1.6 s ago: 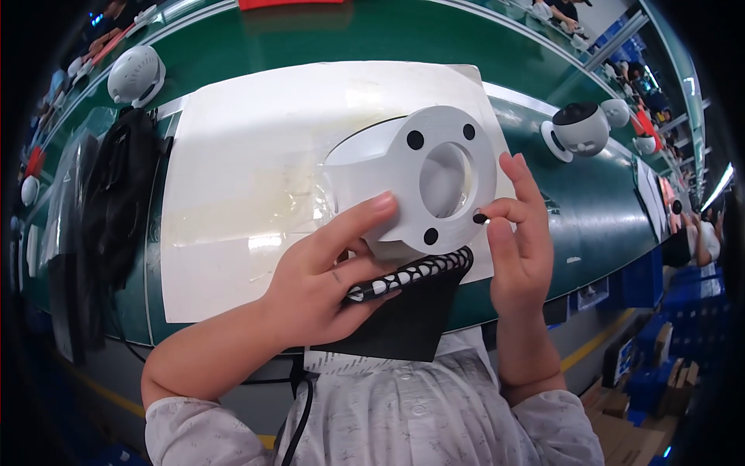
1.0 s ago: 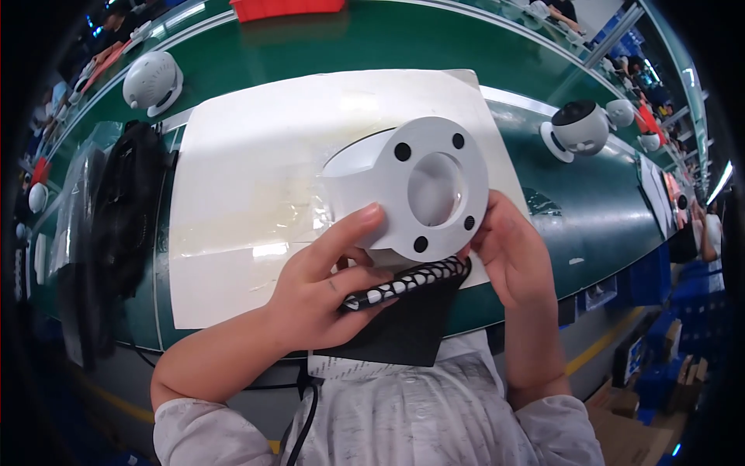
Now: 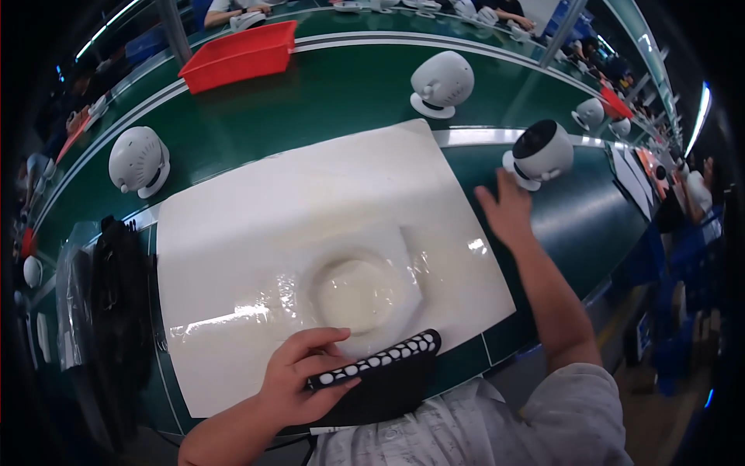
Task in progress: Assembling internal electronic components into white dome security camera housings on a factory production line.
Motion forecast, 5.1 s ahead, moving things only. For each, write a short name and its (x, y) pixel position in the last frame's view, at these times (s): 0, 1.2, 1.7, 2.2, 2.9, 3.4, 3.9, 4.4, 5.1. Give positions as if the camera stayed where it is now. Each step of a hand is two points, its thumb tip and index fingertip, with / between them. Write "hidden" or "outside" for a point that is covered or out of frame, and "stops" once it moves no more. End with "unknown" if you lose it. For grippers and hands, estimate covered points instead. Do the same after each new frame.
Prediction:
white dome security camera: (540, 153) (540, 153) (339, 265) (374, 74) (335, 173) stops
white dome security camera: (138, 161) (138, 161) (138, 161) (138, 161) (138, 161) (185, 165) (207, 230) (248, 311) (258, 282)
black sheet of adhesive rubber pads: (378, 379) (319, 390) (324, 391) (332, 391) (314, 384) (300, 372) (274, 404) (302, 419) (283, 402)
left hand: (352, 378)/(347, 361) (299, 386)/(291, 373) (306, 387)/(294, 376) (312, 392)/(309, 376) (304, 377)/(300, 357) (296, 357)/(291, 335) (274, 395)/(263, 377) (285, 420)/(263, 417) (267, 399)/(254, 399)
right hand: (479, 186)/(496, 168) (368, 393)/(381, 347) (317, 258)/(323, 222) (357, 110)/(358, 105) (202, 200)/(207, 169) (258, 124)/(260, 111) unknown

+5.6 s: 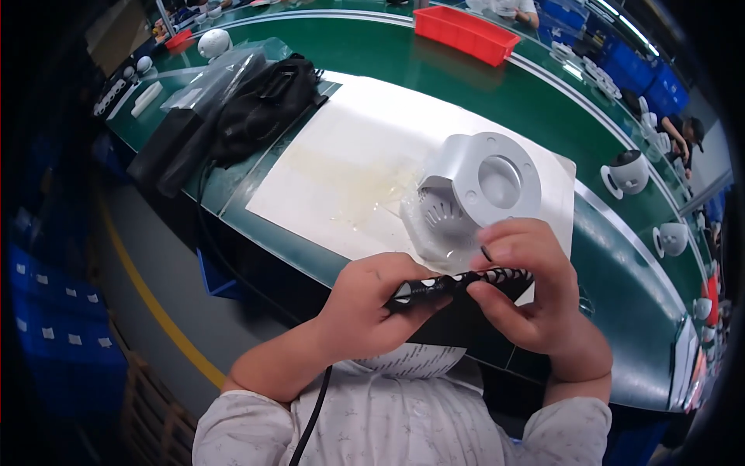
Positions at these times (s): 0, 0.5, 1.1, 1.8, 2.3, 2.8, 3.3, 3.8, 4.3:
black sheet of adhesive rubber pads: (448, 309) (444, 292) (456, 293) (458, 291) (460, 291) (461, 289) (462, 289) (460, 290) (452, 283)
small black rubber pad: hidden hidden (524, 167) (535, 141) (521, 147) (491, 159) (493, 158) (494, 151) (494, 151)
small black rubber pad: hidden (567, 250) (580, 141) (582, 122) (550, 180) (496, 115) (515, 108) (488, 209) (478, 216)
left hand: (434, 295)/(426, 287) (430, 286)/(438, 266) (436, 275)/(447, 257) (435, 279)/(448, 257) (437, 278)/(449, 256) (443, 278)/(454, 256) (444, 279)/(455, 258) (443, 277)/(455, 255) (453, 267)/(452, 250)
right hand: (480, 288)/(490, 273) (487, 271)/(565, 212) (536, 193)/(578, 130) (534, 191)/(576, 120) (529, 219)/(546, 147) (498, 164)/(503, 113) (503, 157)/(516, 111) (498, 208)/(503, 203) (483, 259)/(489, 233)

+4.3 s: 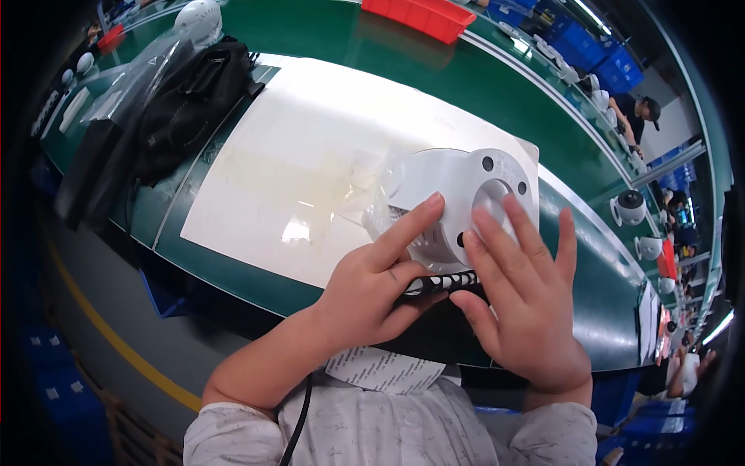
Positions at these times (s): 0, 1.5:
white dome security camera: (456, 207) (473, 202)
left hand: (431, 292)/(430, 276) (415, 279)/(414, 265)
right hand: (470, 291)/(476, 259) (495, 268)/(499, 250)

